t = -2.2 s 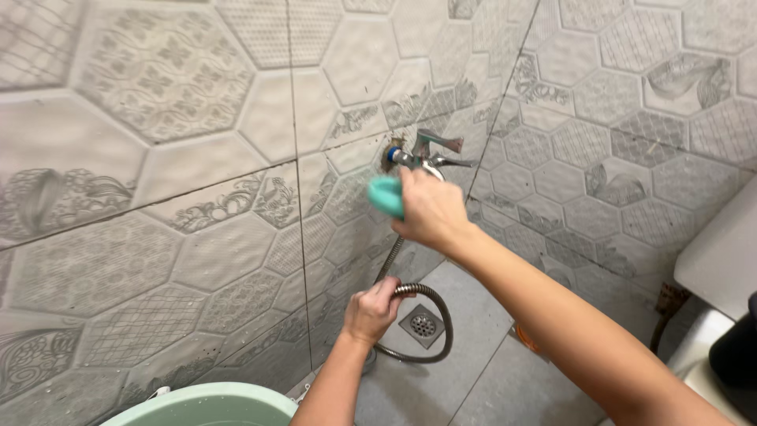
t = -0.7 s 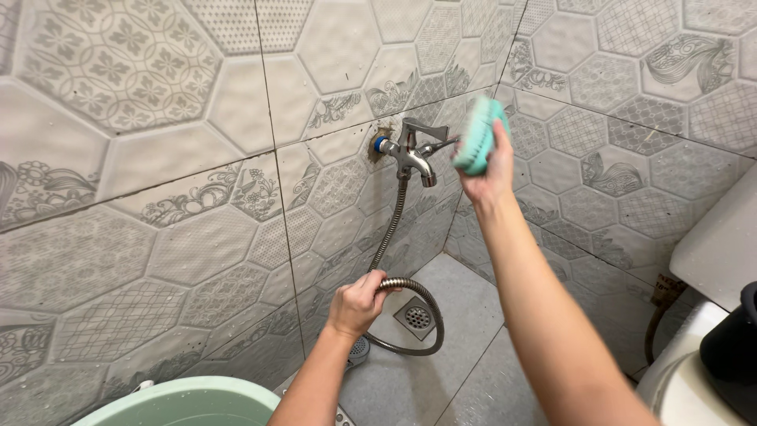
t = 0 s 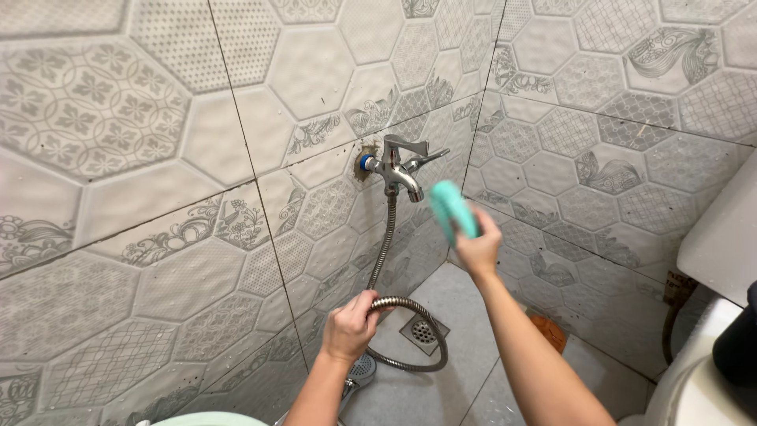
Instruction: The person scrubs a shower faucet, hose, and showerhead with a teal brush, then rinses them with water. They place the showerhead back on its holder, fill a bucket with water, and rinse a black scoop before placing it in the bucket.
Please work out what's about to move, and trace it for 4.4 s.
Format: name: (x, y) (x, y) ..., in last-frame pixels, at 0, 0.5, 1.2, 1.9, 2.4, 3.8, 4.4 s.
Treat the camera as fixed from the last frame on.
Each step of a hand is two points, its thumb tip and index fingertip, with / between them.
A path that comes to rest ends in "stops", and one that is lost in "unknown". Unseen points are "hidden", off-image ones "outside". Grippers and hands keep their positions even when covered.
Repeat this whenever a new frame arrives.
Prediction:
teal scrub brush: (452, 212) (455, 143) (460, 174) (417, 205) (492, 194) (413, 226) (413, 258)
left hand: (384, 305)/(374, 298) (391, 305)/(381, 298) (391, 301)/(381, 295) (388, 302)/(378, 296) (387, 297)/(384, 289) (390, 306)/(383, 301) (401, 312)/(379, 302)
right hand: (454, 212)/(467, 202) (444, 143)/(454, 132) (459, 153)/(435, 170) (426, 185)/(404, 199) (494, 183)/(494, 187) (425, 238)/(426, 212) (426, 266)/(427, 241)

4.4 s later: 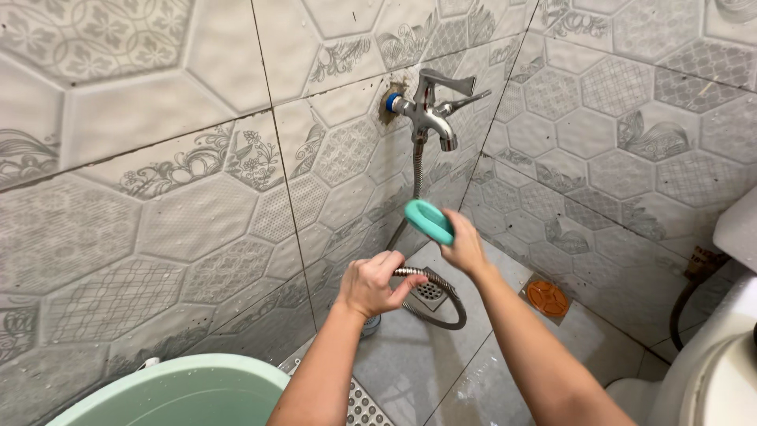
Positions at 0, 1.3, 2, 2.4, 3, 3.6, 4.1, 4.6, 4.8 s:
teal scrub brush: (429, 221) (462, 284) (533, 282) (516, 253) (487, 252) (483, 244) (482, 247) (495, 244) (482, 255)
metal shower hose with showerhead: (416, 272) (460, 313) (391, 300) stops
black plastic water scoop: hidden outside outside outside (624, 41) (606, 70) (626, 71) outside outside
left hand: (425, 278)/(400, 267) (459, 301)/(445, 262) (519, 303)/(504, 256) (507, 273)/(481, 230) (481, 274)/(451, 235) (480, 266)/(445, 229) (476, 270)/(445, 232) (491, 268)/(457, 232) (484, 277)/(451, 244)
right hand: (443, 229)/(446, 204) (477, 301)/(465, 271) outside outside outside (663, 11)/(668, 24) (716, 44)/(697, 60) unknown

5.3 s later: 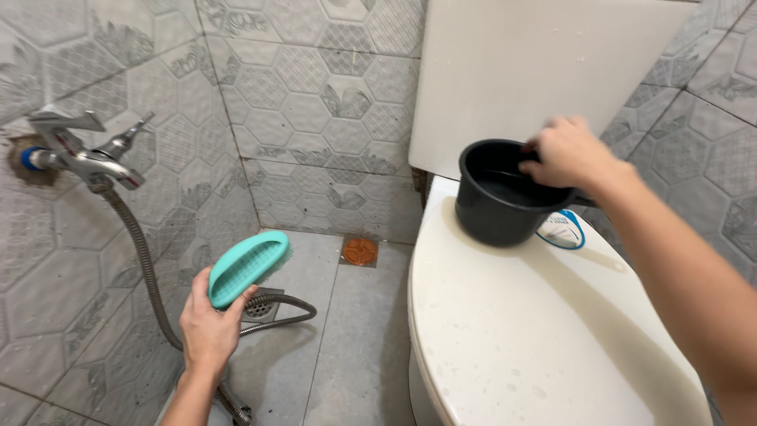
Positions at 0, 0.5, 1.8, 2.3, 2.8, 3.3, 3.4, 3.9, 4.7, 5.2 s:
teal scrub brush: (247, 267) (258, 261) (154, 219) (171, 238) (205, 223) (190, 232) (192, 259) (194, 295) (200, 252) (206, 275)
metal shower hose with showerhead: (174, 341) (174, 341) (190, 306) (189, 298) (199, 287) (213, 302) (210, 318) (178, 277) (219, 310) (236, 330)
left hand: (254, 286)/(213, 268) (260, 281)/(218, 260) (105, 251)/(182, 233) (61, 257)/(173, 225) (90, 252)/(186, 227) (124, 253)/(204, 240) (117, 251)/(203, 238) (128, 251)/(187, 243) (168, 256)/(176, 249) (205, 276)/(235, 276)
right hand: (533, 175)/(529, 161) (424, 122)/(400, 121) (136, 244)/(164, 204) (160, 254)/(172, 214) (177, 221)/(201, 212) (176, 224)/(192, 217) (172, 248)/(190, 236) (180, 303)/(198, 281) (185, 256)/(197, 244) (195, 288)/(224, 257)

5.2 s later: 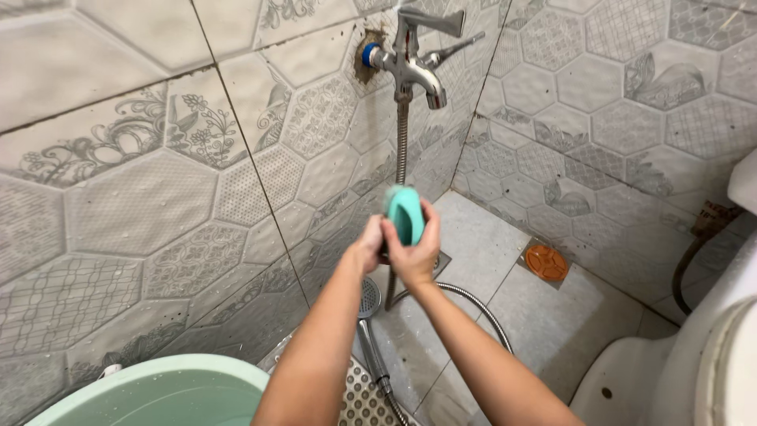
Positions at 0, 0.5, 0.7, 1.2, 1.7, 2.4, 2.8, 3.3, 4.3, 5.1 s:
teal scrub brush: (405, 217) (400, 228) (405, 270) (407, 282) (422, 293) (484, 193) (452, 295) (484, 185) (456, 207) (422, 209)
metal shower hose with showerhead: (392, 275) (385, 279) (389, 224) (393, 226) (395, 240) (427, 244) (398, 234) (428, 212) (411, 203) (382, 206)
left hand: (390, 213)/(412, 225) (388, 199)/(404, 208) (382, 185)/(396, 198) (386, 185)/(399, 198) (390, 180)/(403, 187) (446, 241)/(446, 255) (386, 167)/(407, 193) (435, 184)/(453, 208) (396, 200)/(403, 192) (396, 194)/(403, 192)
right hand: (392, 224)/(425, 206) (386, 238)/(419, 216) (389, 270)/(416, 244) (392, 282)/(413, 254) (432, 272)/(397, 264) (501, 169)/(478, 164) (467, 267)/(411, 252) (498, 154)/(482, 156) (443, 195)/(454, 177) (410, 202)/(430, 187)

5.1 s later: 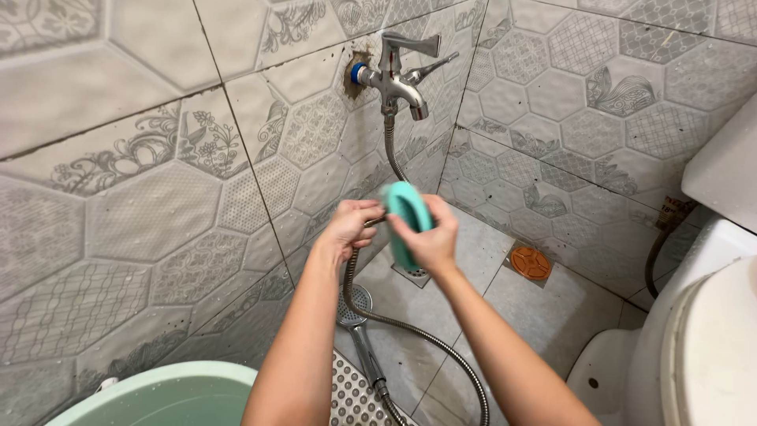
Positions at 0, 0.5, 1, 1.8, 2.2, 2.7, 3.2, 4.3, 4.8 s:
teal scrub brush: (407, 222) (444, 237) (384, 240) (367, 213) (368, 209) (380, 209) (388, 293) (400, 202) (379, 229)
metal shower hose with showerhead: (370, 224) (395, 227) (360, 247) (360, 274) (357, 267) (362, 266) (349, 231) (379, 216) (357, 195)
left hand: (382, 211)/(389, 209) (386, 224)/(391, 217) (359, 185)/(380, 220) (338, 171)/(361, 171) (344, 176)/(369, 179) (311, 181)/(390, 181) (284, 183)/(341, 183) (365, 166)/(405, 165) (343, 178)/(365, 164)
right hand: (396, 217)/(412, 202) (430, 227)/(438, 213) (375, 219)/(396, 209) (356, 203)/(374, 184) (358, 208)/(374, 187) (370, 196)/(386, 183) (398, 268)/(367, 255) (382, 201)/(404, 166) (361, 228)/(374, 199)

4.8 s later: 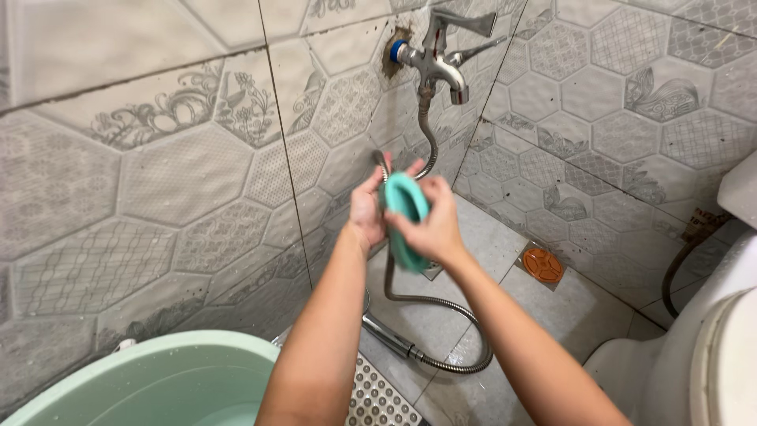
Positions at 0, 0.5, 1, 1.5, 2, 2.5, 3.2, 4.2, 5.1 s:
teal scrub brush: (406, 220) (402, 228) (406, 230) (438, 285) (465, 179) (441, 191) (421, 241) (429, 271) (467, 247)
metal shower hose with showerhead: (384, 183) (380, 178) (392, 177) (391, 206) (431, 151) (413, 140) (398, 180) (406, 185) (436, 130)
left hand: (373, 164)/(395, 153) (369, 153)/(391, 135) (383, 163)/(406, 147) (356, 151)/(369, 130) (430, 169)/(441, 201) (411, 150)/(437, 136) (382, 149)/(395, 148) (356, 143)/(379, 135) (407, 177)/(410, 173)
right hand: (388, 218)/(403, 189) (387, 231)/(405, 198) (392, 237)/(413, 206) (455, 269)/(414, 245) (483, 155)/(456, 144) (423, 193)/(455, 153) (405, 245)/(430, 214) (414, 276)/(433, 243) (475, 249)/(452, 216)

